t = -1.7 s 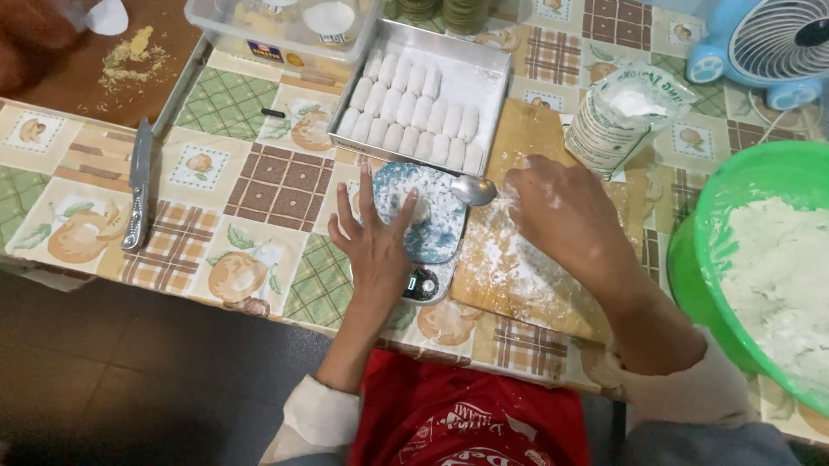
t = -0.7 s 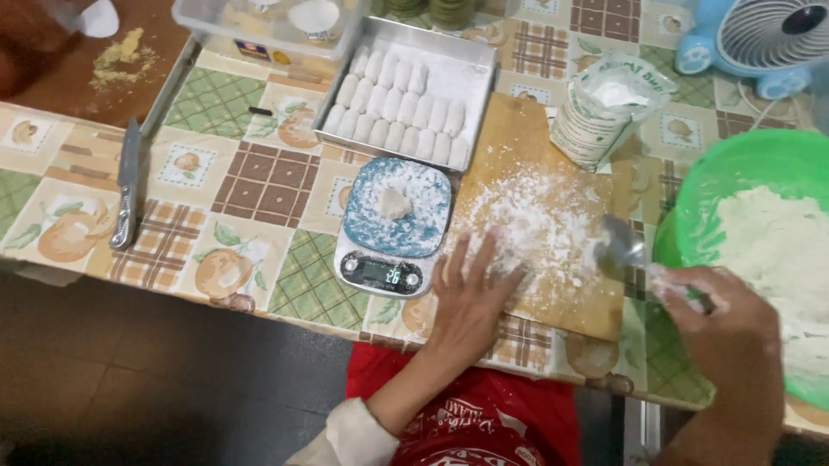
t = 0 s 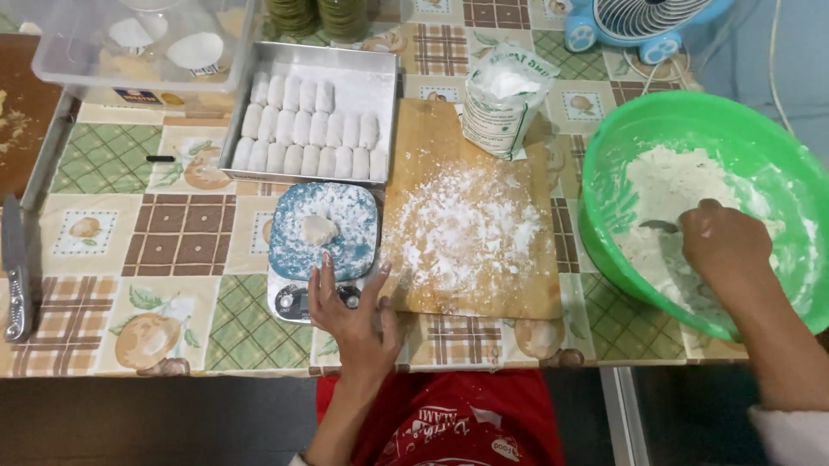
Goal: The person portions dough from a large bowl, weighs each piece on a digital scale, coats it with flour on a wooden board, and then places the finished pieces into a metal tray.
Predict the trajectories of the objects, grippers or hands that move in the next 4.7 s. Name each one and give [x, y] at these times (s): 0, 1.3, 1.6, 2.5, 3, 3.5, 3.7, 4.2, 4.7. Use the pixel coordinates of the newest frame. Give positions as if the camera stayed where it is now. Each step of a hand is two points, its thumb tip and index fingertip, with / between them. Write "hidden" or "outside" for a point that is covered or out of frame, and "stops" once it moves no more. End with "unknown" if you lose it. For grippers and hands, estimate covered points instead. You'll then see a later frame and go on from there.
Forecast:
metal spoon: [674, 229] [676, 237] [681, 237] [389, 210] [336, 219] [354, 231] [381, 226] [359, 228] [357, 231]
left hand: [380, 304]/[386, 274] [361, 301]/[368, 267] [362, 304]/[369, 266] [303, 267]/[321, 222] [309, 259]/[329, 225] [300, 275]/[328, 229] [264, 283]/[270, 236] [255, 308]/[246, 262] [254, 311]/[248, 263]
right hand: [707, 240]/[702, 241] [698, 244]/[704, 241] [713, 246]/[721, 257] [422, 216]/[418, 201] [369, 221]/[379, 220] [382, 235]/[389, 224] [414, 236]/[414, 229] [414, 242]/[401, 233] [407, 246]/[396, 240]

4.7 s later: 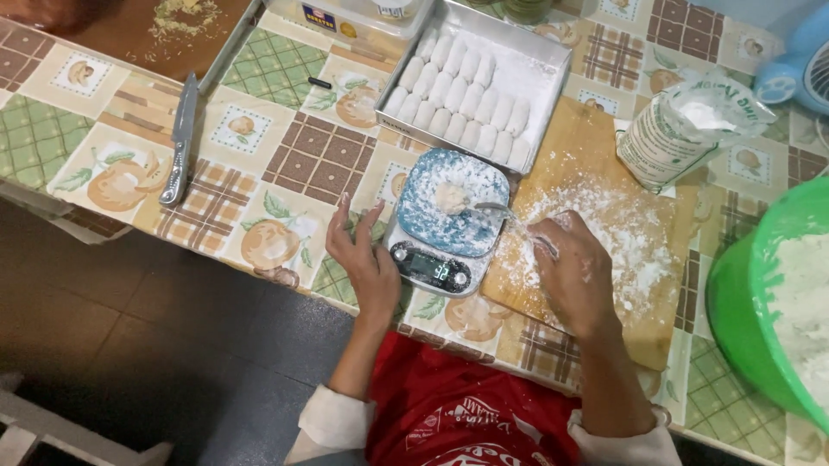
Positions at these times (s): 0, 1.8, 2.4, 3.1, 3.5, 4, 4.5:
metal spoon: [510, 216] outside [824, 372] [817, 379] stops
white dough piece: [449, 197] [449, 197] [449, 197] [454, 199] [466, 207] [461, 192] [467, 192]
right hand: [546, 246]/[534, 237] outside [698, 121]/[711, 120] [464, 190]/[453, 183] [470, 220]/[450, 211] [463, 204]/[451, 177] [475, 189]/[462, 179]

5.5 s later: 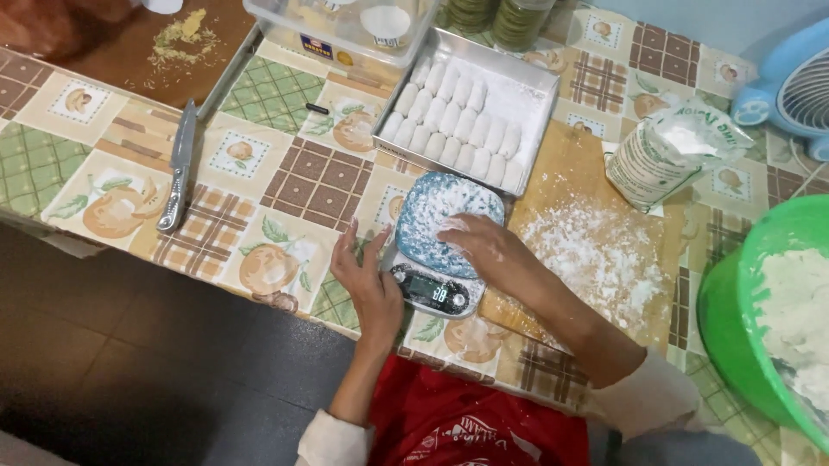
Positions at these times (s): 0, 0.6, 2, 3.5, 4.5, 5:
white dough piece: [455, 229] [452, 227] [571, 261] [583, 238] [611, 280] hidden
right hand: [467, 248]/[442, 240] [457, 247]/[434, 232] [542, 300]/[522, 249] [577, 250]/[582, 227] [620, 289]/[599, 276] [575, 269]/[577, 233]

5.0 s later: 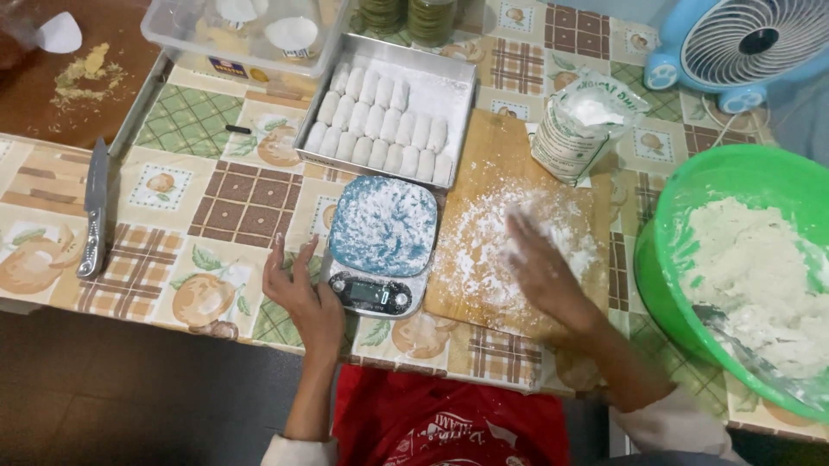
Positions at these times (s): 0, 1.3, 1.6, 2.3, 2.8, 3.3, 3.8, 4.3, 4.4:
white dough piece: hidden [512, 225] [539, 241] [533, 244] [527, 242] [521, 240] [516, 244] [530, 246] [530, 245]
left hand: [314, 295]/[318, 247] [481, 252]/[476, 225] [491, 254]/[484, 225] [480, 252]/[476, 220] [451, 238]/[441, 208] [514, 243]/[507, 214] [391, 250]/[391, 214] [362, 296]/[364, 267] [362, 297]/[362, 268]
right hand: [505, 250]/[506, 215] [514, 239]/[518, 220] [534, 256]/[537, 240] [528, 258]/[522, 243] [457, 300]/[452, 257] [536, 254]/[539, 215] [515, 260]/[510, 216] [566, 251]/[504, 217] [571, 247]/[503, 215]

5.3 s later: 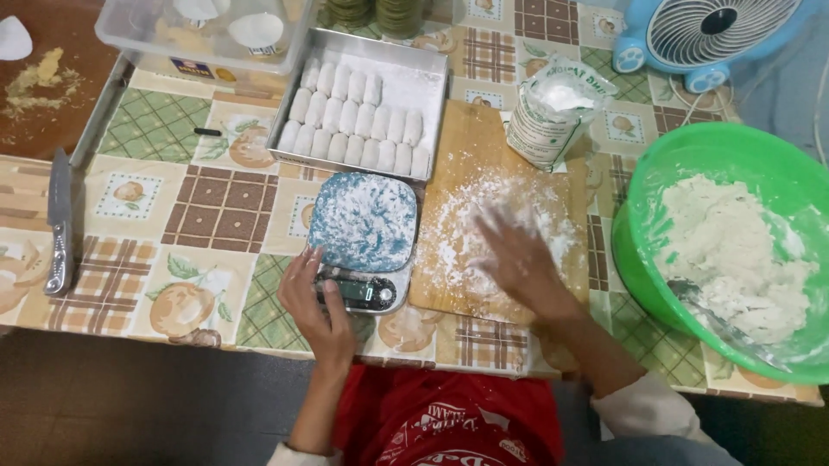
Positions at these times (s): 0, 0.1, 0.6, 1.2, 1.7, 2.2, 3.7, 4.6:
metal spoon: [707, 312] [707, 312] [707, 312] [707, 312] [707, 312] hidden [701, 298] [692, 286]
white dough piece: [519, 229] [520, 228] [519, 212] [519, 196] [410, 88] [388, 92] stops
left hand: [327, 281]/[320, 254] [325, 283]/[317, 255] [326, 283]/[319, 255] [325, 281]/[318, 251] [327, 281]/[322, 254] [307, 259]/[290, 230] [584, 284]/[601, 247] [621, 316]/[676, 283]
right hand: [472, 261]/[470, 212] [514, 225]/[513, 195] [498, 216]/[519, 193] [509, 163]/[502, 176] [399, 67]/[403, 69] [390, 73]/[400, 79] [715, 326]/[719, 303] [726, 305]/[706, 276]

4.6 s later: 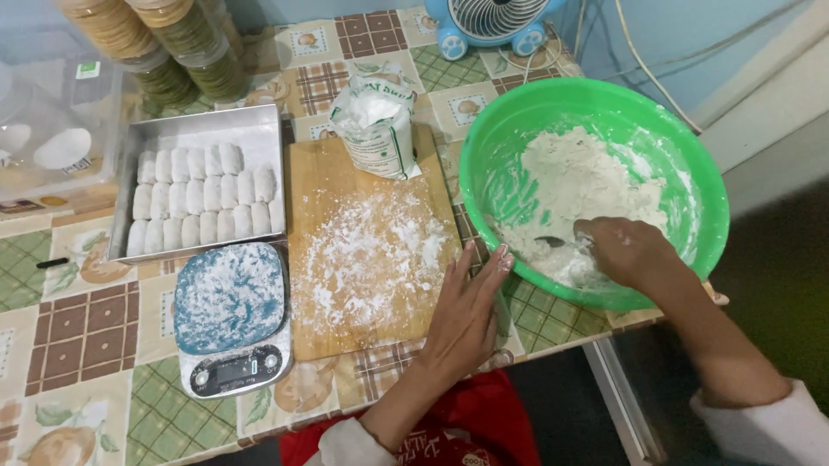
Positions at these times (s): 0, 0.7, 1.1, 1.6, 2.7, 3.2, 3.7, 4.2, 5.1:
metal spoon: [567, 242] [591, 229] [557, 226] [567, 201] hidden [241, 270] [291, 264] [306, 276] [568, 195]
white dough piece: hidden hidden [522, 230] [525, 187] [217, 296] [218, 289] [238, 300] stops
left hand: [486, 305]/[507, 262] [486, 304]/[501, 262] [482, 309]/[502, 261] [442, 306]/[451, 257] [217, 357]/[241, 297] [209, 342]/[234, 287] [175, 354]/[197, 287] [191, 354]/[232, 320] [208, 354]/[187, 325]
right hand: [601, 250]/[579, 227] [624, 234]/[600, 233] [574, 234]/[567, 223] [593, 212]/[583, 199] [235, 263]/[248, 270] [249, 250]/[263, 251] [315, 276]/[316, 267] [335, 290]/[326, 280] [606, 205]/[591, 197]

